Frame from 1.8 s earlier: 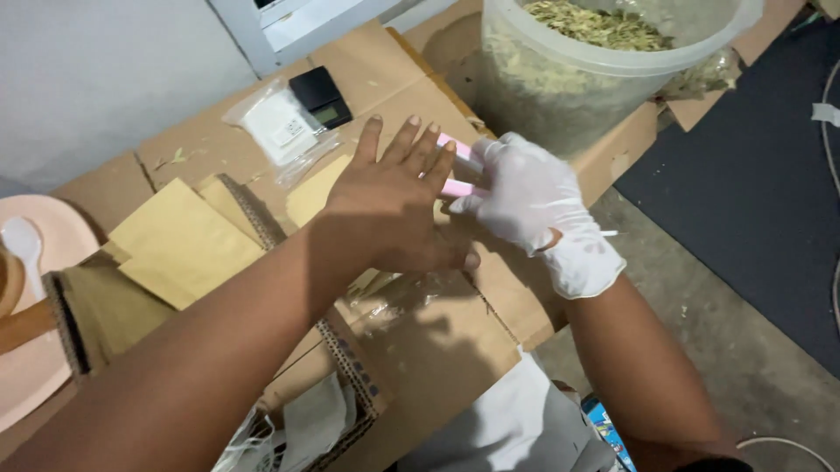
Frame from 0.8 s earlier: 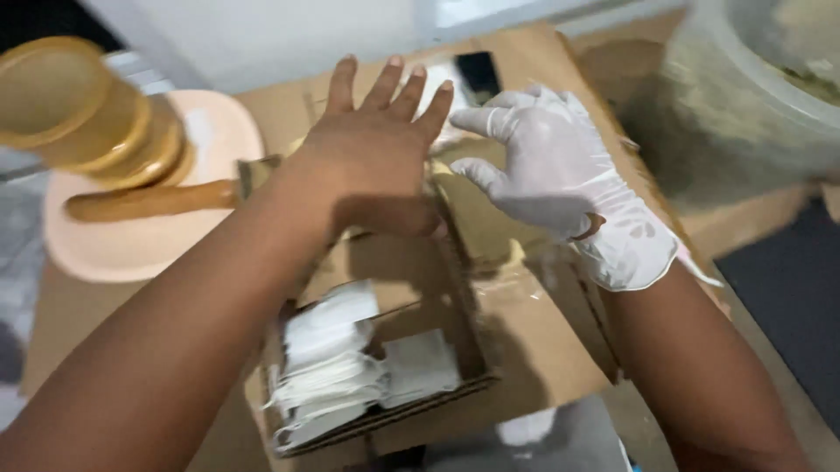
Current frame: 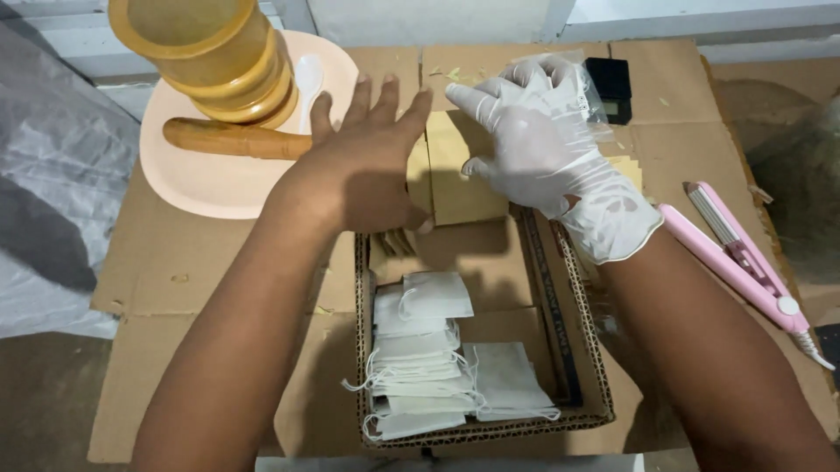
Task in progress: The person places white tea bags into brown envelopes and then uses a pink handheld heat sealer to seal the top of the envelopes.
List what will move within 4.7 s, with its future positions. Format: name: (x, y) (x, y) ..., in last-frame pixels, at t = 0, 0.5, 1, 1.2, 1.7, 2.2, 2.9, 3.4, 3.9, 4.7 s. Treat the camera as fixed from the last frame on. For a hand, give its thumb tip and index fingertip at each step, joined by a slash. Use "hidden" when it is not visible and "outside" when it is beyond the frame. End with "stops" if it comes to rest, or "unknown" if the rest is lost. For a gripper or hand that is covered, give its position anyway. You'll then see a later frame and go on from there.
brown paper envelopes: (462, 168) (469, 179) (475, 170) (473, 164) (480, 158) (477, 138) (474, 167) (472, 162) (466, 173) (463, 173)
left hand: (420, 225)/(428, 84) (444, 195)/(444, 94) (443, 183)/(446, 132) (445, 176)/(439, 129) (450, 171)/(440, 128) (442, 150)/(425, 108) (448, 174)/(444, 134) (427, 181)/(437, 164) (425, 161)/(438, 157) (411, 167)/(427, 167)
right hand: (465, 166)/(446, 86) (480, 159)/(457, 104) (489, 146)/(485, 77) (491, 157)/(492, 69) (499, 161)/(495, 80) (499, 169)/(485, 92) (496, 155)/(487, 83) (500, 156)/(498, 90) (486, 149)/(478, 117) (490, 179)/(499, 160)

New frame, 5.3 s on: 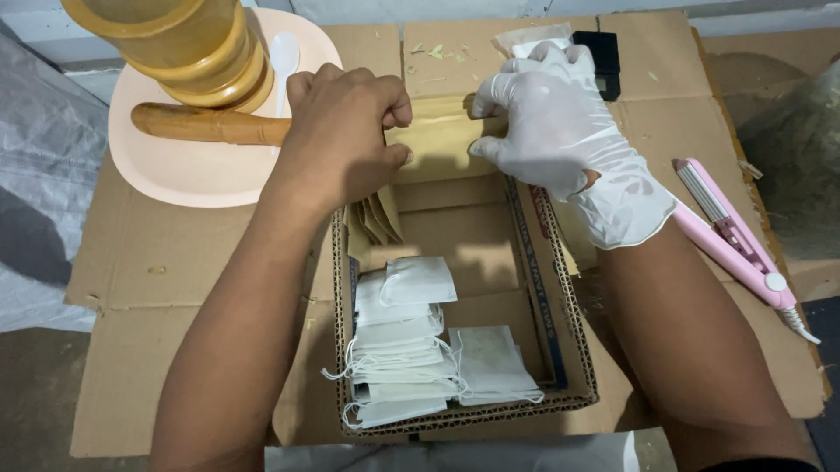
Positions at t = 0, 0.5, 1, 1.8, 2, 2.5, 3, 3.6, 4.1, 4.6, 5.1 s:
brown paper envelopes: (440, 149) (439, 145) (442, 144) (455, 142) stops
white tea bag: (420, 281) (420, 281) (420, 281) (420, 281) (420, 281) (420, 281) (420, 281) (401, 282) (414, 264) (420, 242) (456, 181)
left hand: (395, 156)/(399, 131) (389, 145)/(386, 132) (398, 140)/(399, 116) (445, 192)/(477, 119) (475, 188)/(513, 133) (603, 214)/(600, 142) (498, 256)/(497, 248) (385, 350)/(399, 307) (375, 286)/(377, 278) (385, 253)/(402, 233) (433, 177)/(431, 169)
right hand: (473, 149)/(483, 123) (479, 144)/(488, 127) (473, 142)/(479, 110) (499, 190)/(479, 135) (532, 194)/(517, 140) (634, 187)/(627, 132) (556, 254)/(548, 217) (440, 297)/(449, 283) (430, 267)/(430, 257) (447, 243)/(438, 237) (485, 185)/(484, 183)

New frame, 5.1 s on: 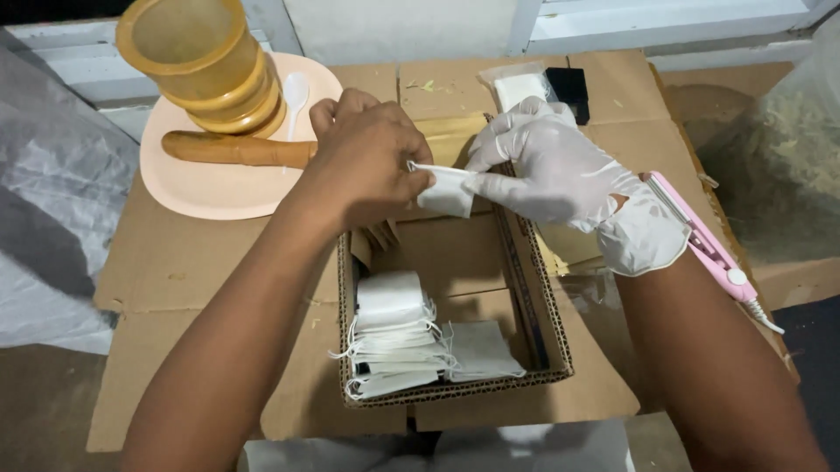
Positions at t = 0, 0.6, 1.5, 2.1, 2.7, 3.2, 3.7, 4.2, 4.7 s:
pink handheld heat sealer: (698, 239) (698, 239) (712, 229) (721, 222) (762, 212) (607, 85) (517, 146) (517, 122) (505, 133)
white tea bag: (445, 190) (439, 176) (443, 171) (446, 167) (446, 167) (446, 167) (442, 179) (442, 168) (448, 167)
left hand: (424, 184)/(422, 177) (422, 166)/(414, 168) (550, 187)/(555, 117) (706, 269)/(706, 196) (665, 219)/(694, 170) (430, 183)/(426, 144) (425, 176)/(427, 164) (425, 164)/(417, 167) (437, 165)/(428, 150)
right hand: (467, 188)/(466, 187) (463, 162)/(462, 158) (546, 178)/(548, 137) (693, 237)/(709, 223) (713, 235)/(703, 181) (582, 127)/(574, 83) (488, 177)/(470, 139) (484, 160)/(492, 139) (502, 150)/(481, 135)

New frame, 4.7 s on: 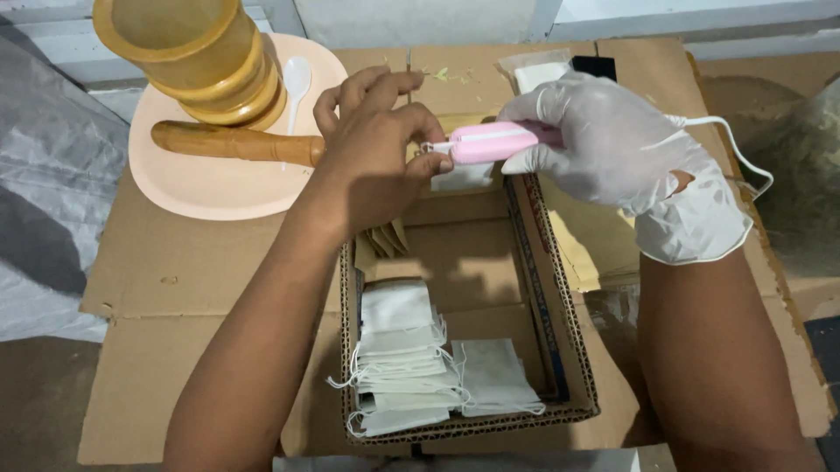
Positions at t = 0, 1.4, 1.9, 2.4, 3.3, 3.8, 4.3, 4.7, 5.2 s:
pink handheld heat sealer: (532, 139) (520, 144) stops
left hand: (450, 171)/(441, 153) (438, 178)/(431, 175) (446, 183)/(430, 178) (440, 176)/(431, 177) (428, 175)/(428, 171) (437, 172)/(430, 172) (444, 184)/(430, 177) (446, 183)/(434, 176) (472, 186)/(450, 161)
right hand: (524, 156)/(501, 137) (494, 168)/(473, 139) (486, 164)/(471, 140) (482, 178)/(469, 138) (478, 181)/(467, 141) (472, 176)/(472, 157) (478, 176)/(468, 147) (479, 173)/(467, 139) (475, 167)/(465, 147)

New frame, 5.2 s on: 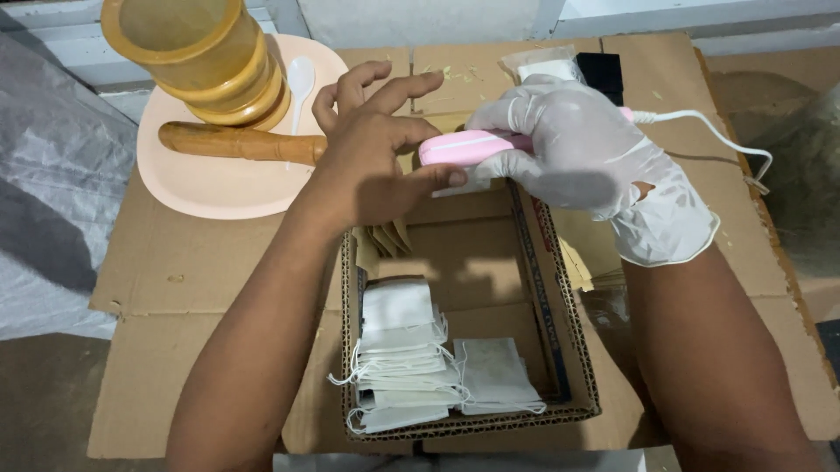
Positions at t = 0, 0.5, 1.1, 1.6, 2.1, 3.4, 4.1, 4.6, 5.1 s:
left hand: (472, 184)/(449, 159) (458, 171)/(442, 164) (460, 165)/(444, 163) (462, 167)/(452, 158) (457, 169)/(447, 166) stops
right hand: (474, 165)/(465, 145) (476, 166)/(470, 136) (462, 161)/(507, 153) (467, 166)/(479, 131) (469, 160)/(489, 149) (462, 170)/(482, 145) (461, 169)/(476, 140) stops

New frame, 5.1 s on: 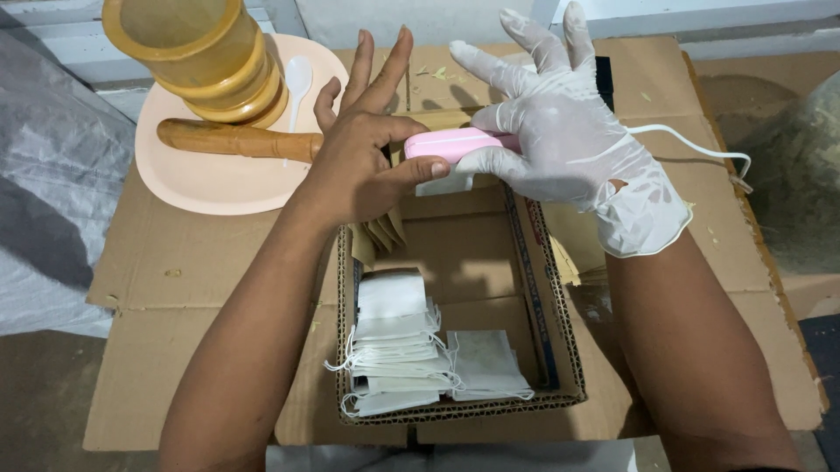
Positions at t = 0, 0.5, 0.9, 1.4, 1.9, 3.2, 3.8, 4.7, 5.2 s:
left hand: (453, 169)/(446, 165) (454, 169)/(444, 165) (455, 168)/(446, 162) (454, 168)/(445, 165) (454, 168)/(445, 164) (454, 168)/(444, 165) (454, 169)/(448, 162) (455, 165)/(434, 159) (456, 163)/(440, 126)

